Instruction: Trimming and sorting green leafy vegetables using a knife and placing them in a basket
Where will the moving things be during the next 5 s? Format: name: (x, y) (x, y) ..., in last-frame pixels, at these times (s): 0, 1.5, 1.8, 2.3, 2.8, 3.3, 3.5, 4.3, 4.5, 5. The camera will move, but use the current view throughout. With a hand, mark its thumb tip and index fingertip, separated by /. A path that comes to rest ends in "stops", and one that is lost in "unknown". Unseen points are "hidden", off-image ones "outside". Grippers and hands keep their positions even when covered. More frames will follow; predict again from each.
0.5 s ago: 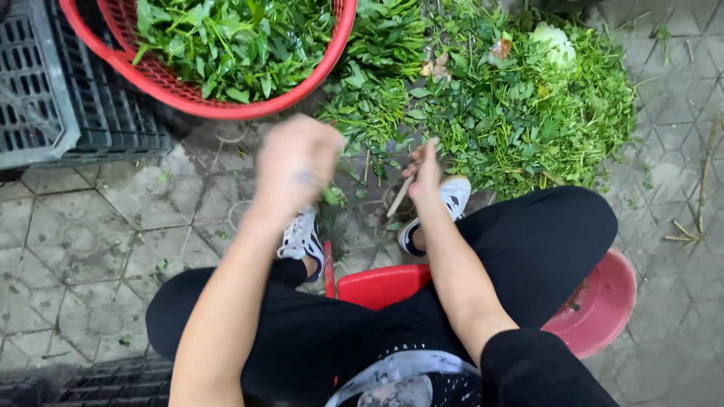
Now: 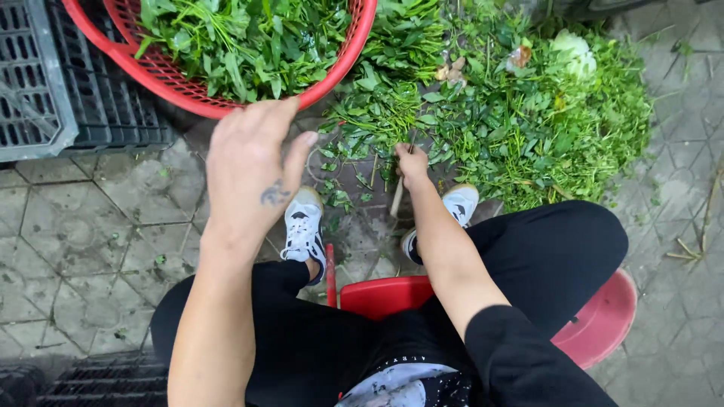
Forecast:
knife with pale handle: (403, 181) (421, 170) (429, 193) (406, 228) (408, 218) (403, 184) (406, 186) (404, 199) (401, 188) (395, 144)
leafy green sprig: hidden (374, 152) (397, 169) (374, 175) (381, 188) (371, 176) (376, 184) hidden hidden hidden
left hand: (309, 135)/(296, 102) (330, 171)/(327, 145) (389, 170)/(385, 163) (367, 164)/(360, 167) (379, 177)/(376, 178) (372, 162)/(374, 164) (377, 172)/(370, 171) (290, 130)/(263, 88) (305, 146)/(287, 107) (312, 151)/(302, 120)
right hand: (397, 144)/(399, 149) (402, 147)/(401, 142) (409, 167)/(404, 158) (389, 179)/(386, 157) (409, 162)/(408, 157) (376, 180)/(382, 168) (385, 180)/(388, 171) (406, 151)/(409, 148) (390, 149)/(392, 146) (385, 136)/(389, 132)

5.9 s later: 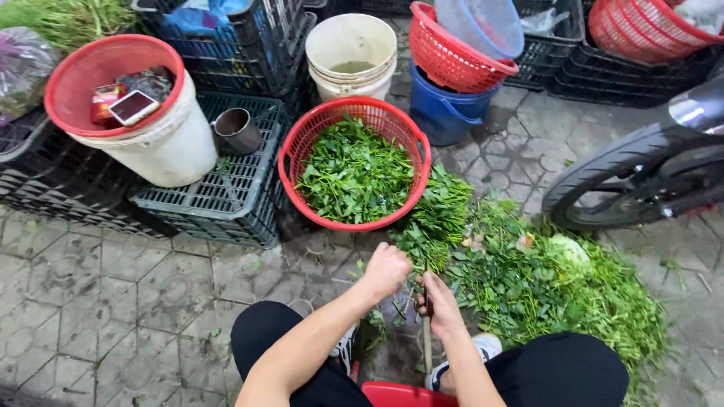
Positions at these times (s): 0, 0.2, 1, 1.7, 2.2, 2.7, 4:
knife with pale handle: (427, 328) (423, 326) (426, 328) (453, 306) (450, 320) (428, 311) (446, 293)
leafy green sprig: hidden hidden hidden (413, 279) (405, 278) (397, 291) (408, 286)
left hand: (407, 273)/(403, 275) (415, 283)/(411, 285) (379, 232)/(375, 212) (397, 249)/(394, 247) (400, 268)/(398, 269) (402, 280)/(397, 283) (407, 284)/(409, 287)
right hand: (428, 274)/(422, 274) (425, 274)/(423, 271) (434, 292)/(438, 293) (437, 285)/(439, 285) (468, 272)/(443, 276) (449, 264)/(440, 267) (427, 281)/(429, 277)

